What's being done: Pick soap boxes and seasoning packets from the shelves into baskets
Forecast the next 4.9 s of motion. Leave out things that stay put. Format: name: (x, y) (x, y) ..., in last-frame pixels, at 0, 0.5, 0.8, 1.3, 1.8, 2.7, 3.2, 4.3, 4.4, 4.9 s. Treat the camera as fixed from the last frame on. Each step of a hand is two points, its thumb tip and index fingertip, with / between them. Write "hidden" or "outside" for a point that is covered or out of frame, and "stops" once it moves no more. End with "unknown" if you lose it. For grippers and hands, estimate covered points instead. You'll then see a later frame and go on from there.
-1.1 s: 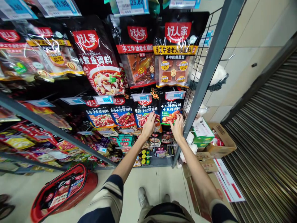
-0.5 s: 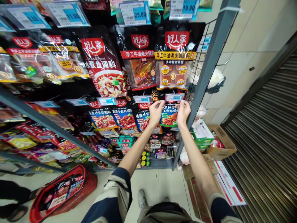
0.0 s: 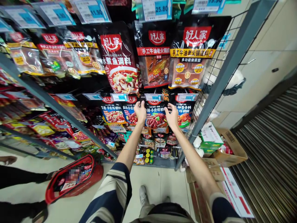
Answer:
black and blue spicy crayfish seasoning packet: hidden hidden hidden hidden hidden hidden (81, 172) (66, 180) (73, 177) (116, 145)
left hand: (143, 99)/(145, 103) (144, 101)/(142, 100) (154, 121)/(150, 116) (155, 119)/(151, 114) (103, 197)/(105, 195) (49, 220)/outside (42, 215)/(48, 220) (61, 166)/(79, 162) (70, 162)/(88, 158) (108, 137)/(117, 139)
right hand: (166, 107)/(168, 104) (166, 111)/(167, 113) (166, 119)/(166, 119) (166, 118)/(168, 117) (136, 183)/(138, 185) unknown

